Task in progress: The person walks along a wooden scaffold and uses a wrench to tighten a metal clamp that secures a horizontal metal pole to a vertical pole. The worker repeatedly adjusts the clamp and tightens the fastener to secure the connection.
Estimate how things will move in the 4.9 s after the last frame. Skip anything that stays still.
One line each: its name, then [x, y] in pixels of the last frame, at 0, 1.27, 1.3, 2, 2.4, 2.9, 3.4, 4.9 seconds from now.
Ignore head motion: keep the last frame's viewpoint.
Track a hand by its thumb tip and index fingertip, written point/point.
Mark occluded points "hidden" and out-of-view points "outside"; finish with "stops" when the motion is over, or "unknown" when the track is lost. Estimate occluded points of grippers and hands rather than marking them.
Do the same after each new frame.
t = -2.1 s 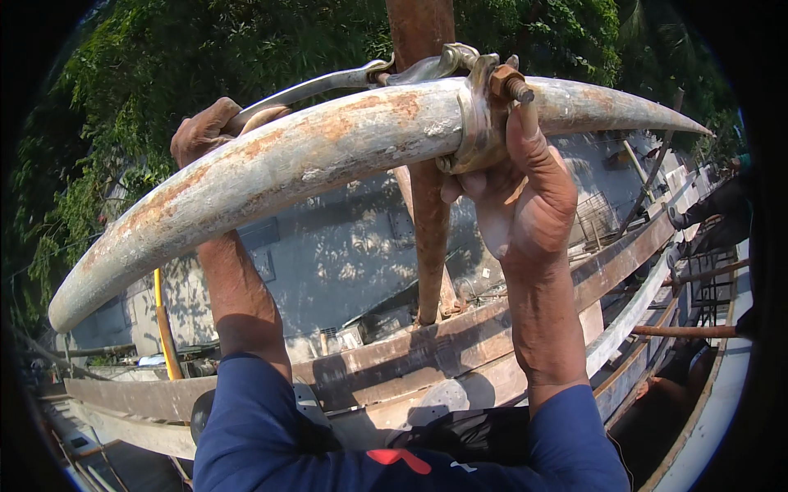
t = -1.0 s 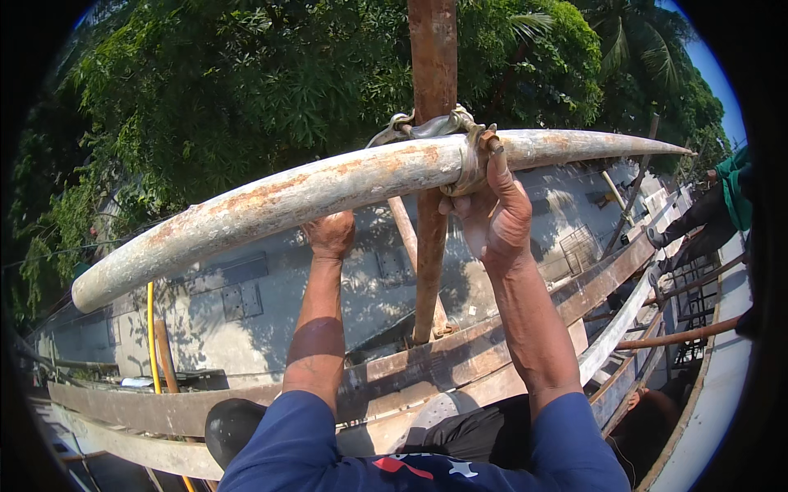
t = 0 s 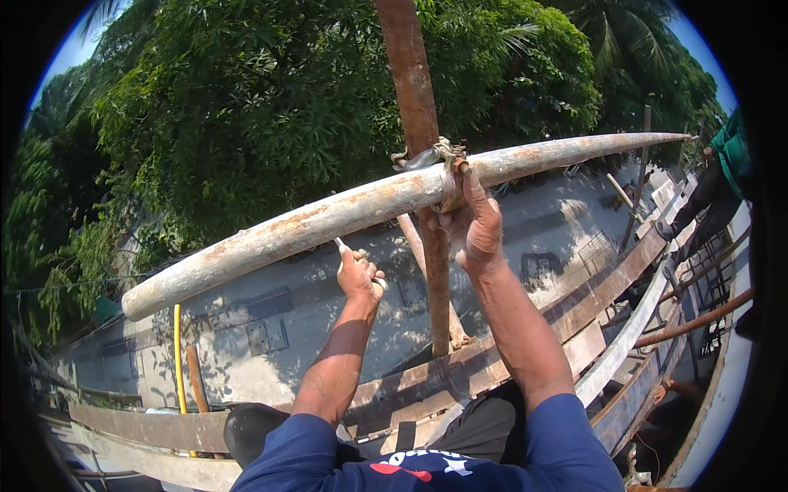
silver ring wrench: [348, 256] [545, 168] [548, 161] [460, 223] [450, 236] [449, 242] [367, 209] [560, 134]
left hand: [339, 246]/[356, 257] [457, 206]/[398, 145] [457, 204]/[395, 144] [440, 212]/[399, 144] [440, 208]/[402, 143] [446, 207]/[402, 142] [431, 179]/[415, 149] [483, 202]/[476, 162]
right hand: [472, 171]/[447, 169] [527, 179]/[541, 174] [528, 171]/[543, 167] [463, 232]/[451, 256] [429, 286]/[425, 252] [447, 288]/[444, 271] [334, 248]/[326, 227] [584, 144]/[593, 142]

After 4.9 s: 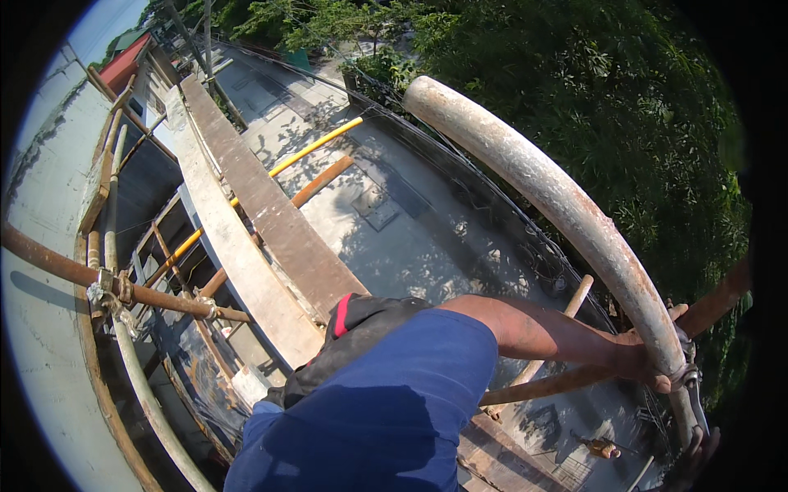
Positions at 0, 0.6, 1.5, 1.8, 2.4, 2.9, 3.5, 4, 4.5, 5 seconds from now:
silver ring wrench: [698, 415] [606, 419] [708, 408] [700, 411] [627, 403] [634, 445] [697, 419] [688, 416] [648, 419] [651, 414]
left hand: [661, 402]/[678, 370] [652, 397]/[684, 307] [652, 392]/[682, 308] [652, 392]/[680, 306] [645, 385]/[675, 294] [647, 389]/[679, 301] [644, 391]/[679, 301] [646, 392]/[679, 303] [646, 385]/[676, 295] [644, 378]/[670, 300]
right hand: [695, 439]/[695, 444] [594, 420]/[563, 415] unknown

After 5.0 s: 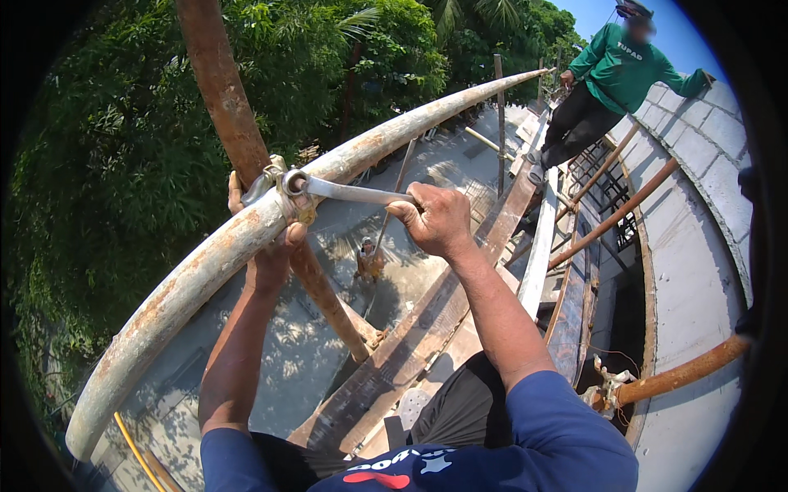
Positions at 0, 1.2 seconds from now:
silver ring wrench: [369, 196] [408, 210]
left hand: [309, 228]/[245, 178] [333, 231]/[259, 176]
right hand: [384, 209]/[418, 210] [409, 230]/[422, 234]

